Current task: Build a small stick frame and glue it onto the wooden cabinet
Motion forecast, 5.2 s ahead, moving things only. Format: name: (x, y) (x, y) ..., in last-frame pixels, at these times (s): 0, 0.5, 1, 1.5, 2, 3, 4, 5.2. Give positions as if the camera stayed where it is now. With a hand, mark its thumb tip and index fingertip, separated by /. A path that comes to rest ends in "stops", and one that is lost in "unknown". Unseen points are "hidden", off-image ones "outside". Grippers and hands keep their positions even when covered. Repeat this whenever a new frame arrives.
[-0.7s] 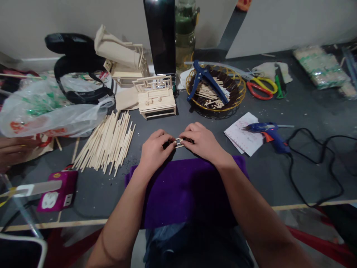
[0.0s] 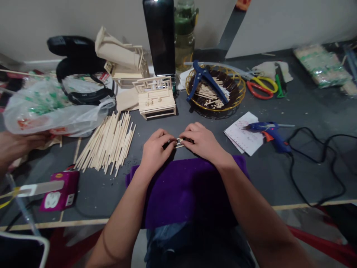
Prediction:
left hand: (174, 141)/(177, 141) (176, 142)/(179, 141) (174, 143)/(176, 140) (179, 143)/(179, 145) (179, 143)/(180, 145) (179, 143)/(179, 146) (179, 143)/(180, 145) (173, 145)/(173, 147)
right hand: (181, 140)/(179, 140) (181, 140)/(180, 140) (181, 140)/(180, 140) (181, 141)/(179, 140) (190, 138)/(187, 139) (191, 137)/(187, 138) (184, 140)/(183, 145) (184, 140)/(183, 145)

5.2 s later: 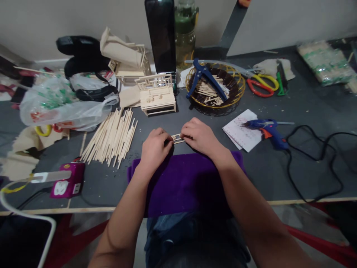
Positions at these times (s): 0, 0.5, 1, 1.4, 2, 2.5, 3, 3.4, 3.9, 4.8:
left hand: (172, 140)/(172, 143) (171, 141)/(172, 143) (170, 139)/(172, 139) (170, 139)/(172, 139) (170, 137)/(173, 138) (175, 138)/(179, 137) (176, 139)/(179, 139) (174, 138)/(179, 137) (175, 138)/(179, 137) (158, 127)/(161, 120)
right hand: (182, 136)/(182, 140) (181, 136)/(181, 140) (181, 137)/(182, 141) (180, 137)/(180, 140) (180, 137)/(180, 141) (180, 137)/(180, 141) (179, 137)/(180, 140) (180, 138)/(180, 140) (198, 129)/(189, 130) (185, 137)/(191, 146)

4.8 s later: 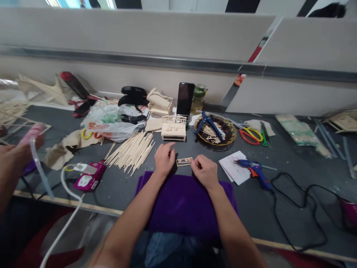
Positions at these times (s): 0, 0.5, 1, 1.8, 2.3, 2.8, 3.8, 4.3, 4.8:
left hand: (174, 149)/(176, 145) (173, 150)/(168, 136) (162, 141)/(159, 131) (166, 144)/(162, 134) (165, 147)/(181, 138) (185, 177)/(188, 162) (168, 157)/(169, 152) (178, 162)/(177, 163) (179, 163)/(180, 159)
right hand: (191, 160)/(195, 168) (190, 185)/(183, 165) (181, 168)/(176, 156) (194, 164)/(187, 155) (188, 164)/(180, 182) (182, 185)/(179, 183) (209, 170)/(204, 166) (203, 163)/(200, 164) (195, 166)/(193, 162)

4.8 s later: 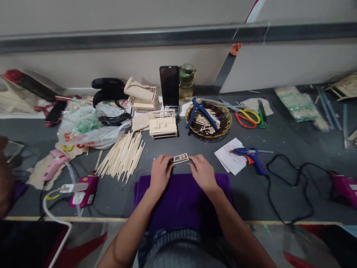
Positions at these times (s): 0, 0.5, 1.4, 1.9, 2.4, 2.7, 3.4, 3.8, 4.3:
right hand: (190, 163)/(187, 158) (191, 162)/(187, 157) (156, 213)/(151, 194) (196, 161)/(193, 159) (194, 161)/(191, 152) (201, 148)/(211, 135) (195, 145)/(203, 132) (192, 153)/(191, 143) (189, 157)/(185, 156)

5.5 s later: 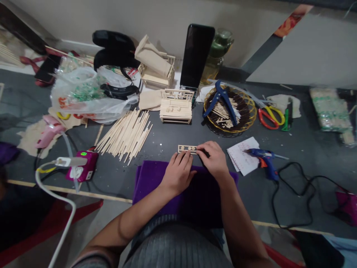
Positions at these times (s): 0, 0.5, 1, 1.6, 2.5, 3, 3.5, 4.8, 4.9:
left hand: (194, 170)/(194, 156) (194, 167)/(194, 153) (195, 167)/(193, 154) (194, 167)/(193, 154) (194, 167)/(192, 155) (194, 167)/(192, 154) (193, 167)/(192, 154) (189, 165)/(195, 162) (189, 165)/(194, 163)
right hand: (199, 149)/(196, 149) (191, 146)/(188, 147) (195, 144)/(192, 146) (197, 153)/(191, 151) (197, 153)/(191, 151) (197, 154)/(191, 151) (197, 153)/(191, 150) (202, 160)/(195, 154) (203, 160)/(196, 154)

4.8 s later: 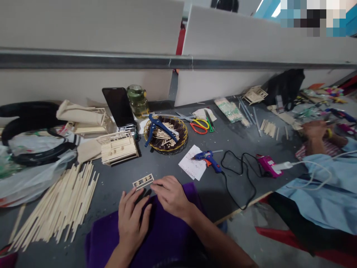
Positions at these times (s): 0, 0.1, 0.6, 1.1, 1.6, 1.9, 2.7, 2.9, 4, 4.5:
left hand: (147, 203)/(150, 197) (147, 202)/(149, 198) (148, 190)/(146, 180) (155, 185)/(143, 170) (149, 185)/(151, 180) (149, 187)/(152, 188) (152, 186)/(152, 189) (149, 185)/(151, 183) (145, 185)/(142, 180) (146, 186)/(145, 181)
right hand: (158, 190)/(149, 187) (159, 190)/(150, 188) (163, 184)/(156, 182) (158, 183)/(167, 157) (154, 185)/(153, 167) (158, 179)/(155, 168) (155, 181)/(150, 176) (154, 182)/(149, 179) (149, 191)/(145, 194) (149, 191)/(144, 192)

